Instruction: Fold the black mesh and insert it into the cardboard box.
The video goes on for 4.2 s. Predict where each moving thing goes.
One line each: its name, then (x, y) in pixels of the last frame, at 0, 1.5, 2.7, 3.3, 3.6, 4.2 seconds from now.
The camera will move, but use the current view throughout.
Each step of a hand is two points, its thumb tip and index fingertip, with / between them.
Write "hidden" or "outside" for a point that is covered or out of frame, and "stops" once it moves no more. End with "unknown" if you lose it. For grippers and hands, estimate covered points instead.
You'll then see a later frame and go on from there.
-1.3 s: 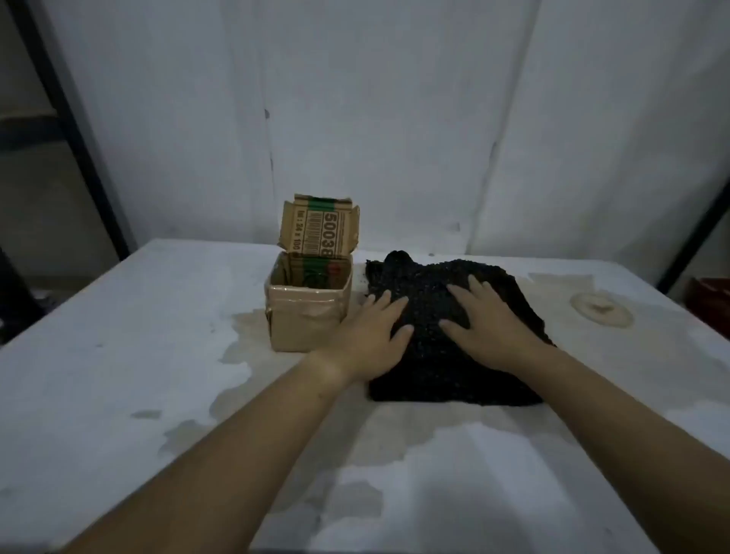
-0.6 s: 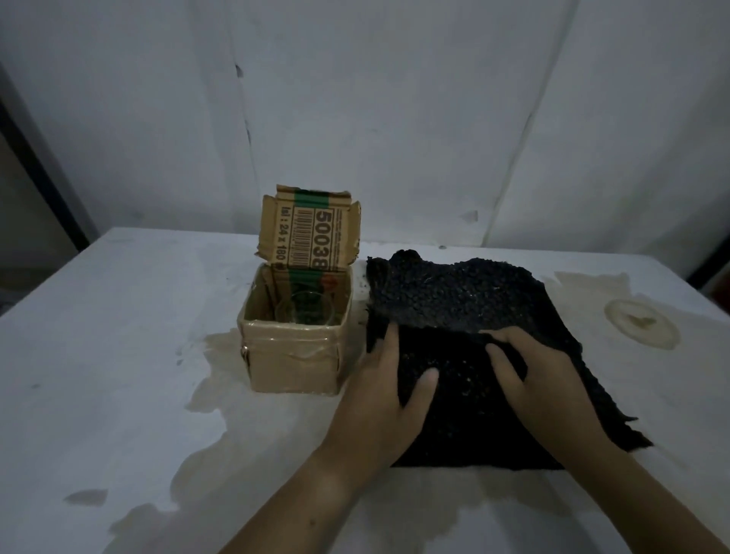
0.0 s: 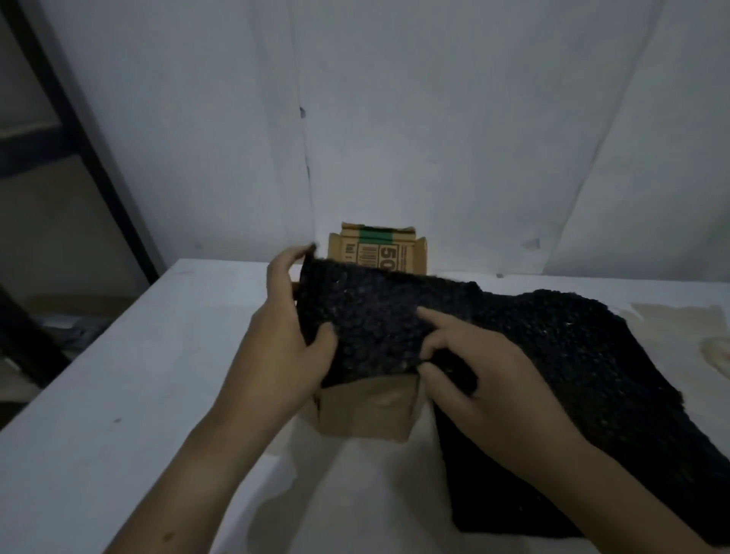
small black mesh sheet: (376, 320) (372, 346) stops
left hand: (333, 316)/(317, 243) (343, 367)/(335, 354) (358, 341)/(361, 343) (348, 342)/(352, 338) (363, 357)/(368, 331) (361, 354)/(340, 360)
right hand: (422, 368)/(424, 370) (392, 400)/(422, 401) (400, 348)/(384, 336) (382, 363)/(371, 321) (385, 376)/(373, 322) (398, 356)/(392, 347)

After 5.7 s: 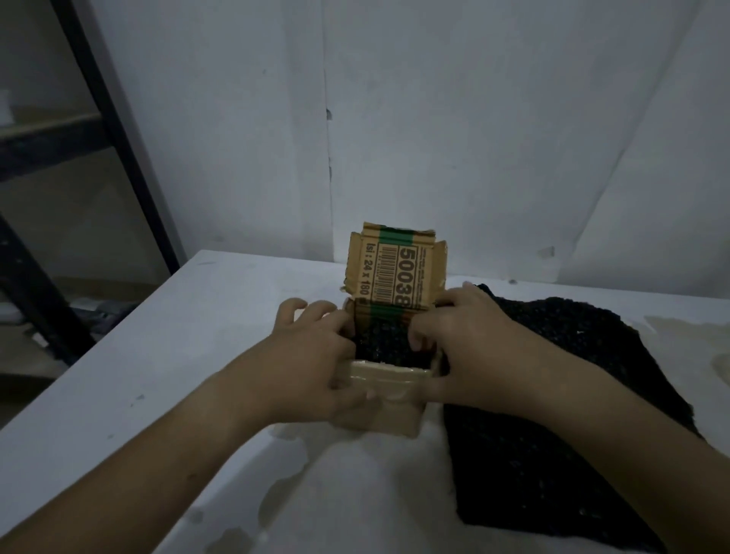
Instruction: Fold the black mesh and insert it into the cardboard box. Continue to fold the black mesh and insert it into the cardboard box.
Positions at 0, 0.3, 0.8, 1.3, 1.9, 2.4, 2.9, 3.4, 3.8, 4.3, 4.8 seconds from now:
small black mesh sheet: hidden hidden hidden hidden hidden (550, 468) (538, 462) (571, 437) (469, 300) (376, 331) (381, 325)
left hand: (375, 389)/(347, 376) (380, 367)/(346, 383) (376, 337)/(361, 347) (383, 350)/(379, 331) (366, 336)/(382, 304) (534, 462)/(544, 417) (485, 426)/(500, 427) (522, 396)/(554, 386) (404, 322)/(402, 328) (353, 337)/(358, 307) (382, 349)/(367, 353)
right hand: (401, 387)/(414, 359) (396, 400)/(406, 391) (393, 334)/(401, 310) (393, 369)/(391, 314) (396, 367)/(394, 307) (546, 444)/(537, 375) (573, 445)/(551, 412) (594, 443)/(574, 407) (534, 389)/(515, 318) (388, 347)/(404, 347) (386, 339)/(397, 299)

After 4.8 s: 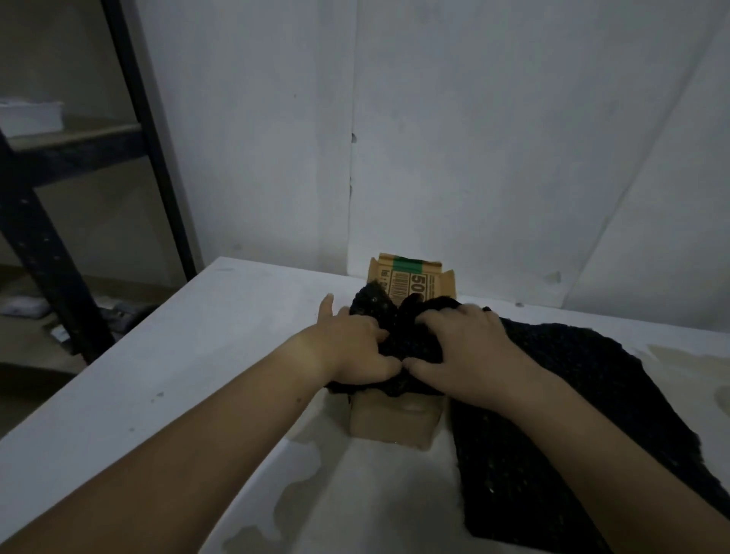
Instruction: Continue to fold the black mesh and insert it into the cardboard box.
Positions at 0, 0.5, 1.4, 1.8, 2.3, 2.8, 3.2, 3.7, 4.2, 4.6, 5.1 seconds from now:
small black mesh sheet: (399, 337) (399, 349) (407, 353) (404, 351) (396, 358) (394, 346) (391, 344) (401, 349) (390, 350) (404, 348) (402, 352)
left hand: (399, 360)/(382, 363) (397, 361)/(375, 372) (399, 358)/(374, 371) (400, 354)/(377, 367) (344, 362)/(369, 363) (369, 404)/(371, 388) (340, 367)/(354, 366) (393, 380)/(365, 404) (388, 407)/(392, 379) (378, 358)/(383, 345) (375, 353)/(373, 342)
right hand: (403, 350)/(414, 314) (413, 359)/(413, 342) (445, 412)/(446, 406) (434, 406)/(436, 400) (436, 423)/(444, 405) (410, 405)/(403, 383) (410, 405)/(414, 378) (414, 420)/(442, 402) (408, 348)/(371, 334) (421, 355)/(405, 324) (408, 384)/(395, 335)

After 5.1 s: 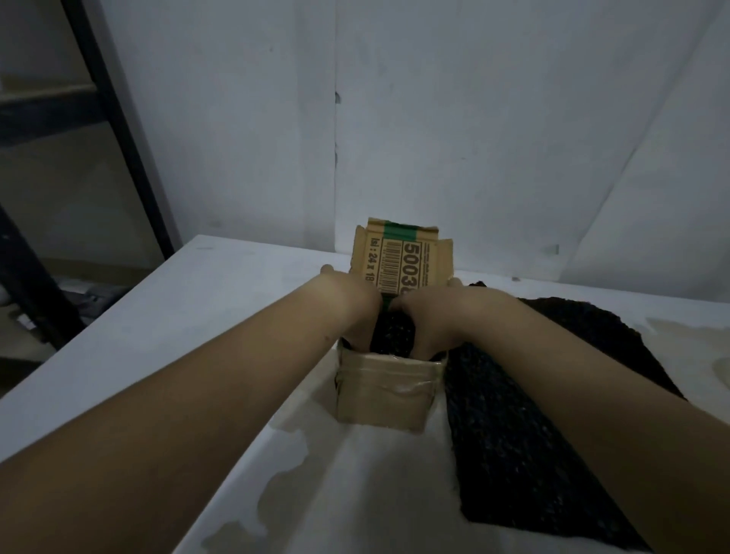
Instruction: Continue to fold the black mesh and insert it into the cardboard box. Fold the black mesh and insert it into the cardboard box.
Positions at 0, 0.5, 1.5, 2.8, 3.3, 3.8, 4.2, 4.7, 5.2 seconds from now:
large black mesh sheet: (513, 400) (513, 400) (513, 400) (650, 484) outside (470, 383) (370, 407) (370, 404) (395, 413)
left hand: (365, 334)/(362, 322) (389, 332)/(395, 308) (362, 349)/(353, 330) (523, 500)/(496, 424) (502, 358)/(527, 340) (307, 325)/(334, 252) (291, 368)/(275, 296) (351, 291)/(346, 284) (329, 295)/(315, 252)
right hand: (401, 366)/(386, 314) (431, 324)/(403, 311) (417, 360)/(413, 316) (625, 448)/(610, 428) (584, 482)/(579, 450) (433, 407)/(451, 315) (405, 387)/(403, 330) (406, 389)/(397, 338) (433, 380)/(433, 317)

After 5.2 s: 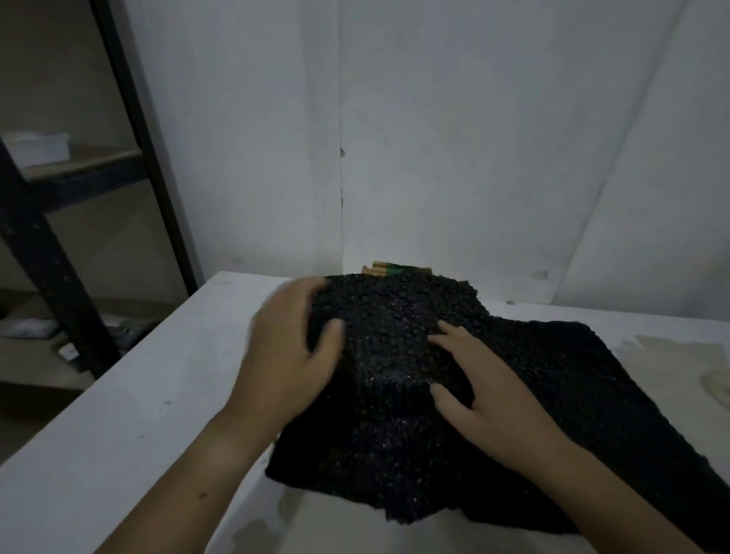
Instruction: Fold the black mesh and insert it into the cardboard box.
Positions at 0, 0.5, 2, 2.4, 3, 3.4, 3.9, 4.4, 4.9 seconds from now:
large black mesh sheet: (386, 388) (389, 397) (385, 405) (386, 394) (383, 386) (386, 397) (387, 398) (390, 389) (395, 399)
left hand: (338, 316)/(327, 281) (402, 378)/(388, 330) (411, 379)/(388, 351) (395, 352)/(381, 303) (371, 332)/(398, 296) (374, 343)/(384, 335) (381, 338)/(378, 341) (378, 330)/(390, 311) (370, 363)/(377, 338)
right hand: (427, 386)/(425, 333) (391, 360)/(413, 347) (429, 337)/(418, 325) (414, 346)/(405, 332) (423, 348)/(412, 317) (428, 350)/(409, 322) (421, 351)/(402, 324) (432, 326)/(422, 304) (447, 364)/(442, 348)

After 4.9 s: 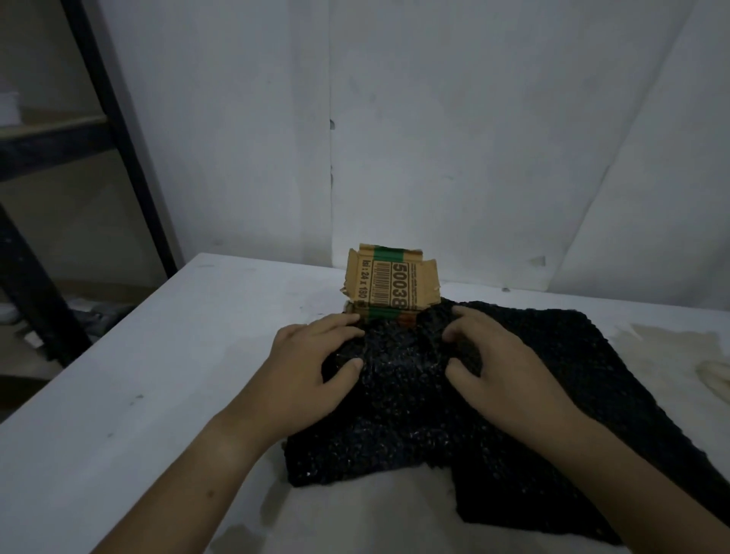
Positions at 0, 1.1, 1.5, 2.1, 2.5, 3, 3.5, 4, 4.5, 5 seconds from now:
large black mesh sheet: (388, 394) (383, 394) (383, 395) (384, 396) (385, 396) (376, 391) (378, 378) (387, 374) (388, 359) (387, 352)
left hand: (362, 358)/(369, 328) (361, 361)/(370, 338) (360, 359)/(368, 338) (361, 360)/(369, 342) (362, 358)/(370, 341) (353, 371)/(316, 317) (333, 332)/(337, 333) (363, 351)/(357, 356) (366, 343)/(359, 335) (369, 343)/(340, 356)
right hand: (445, 358)/(439, 340) (410, 363)/(444, 377) (414, 380)/(414, 340) (425, 369)/(417, 367) (422, 377)/(423, 350) (407, 411)/(420, 378) (426, 391)/(431, 372) (416, 377)/(434, 392) (420, 350)/(429, 346) (405, 396)/(395, 371)

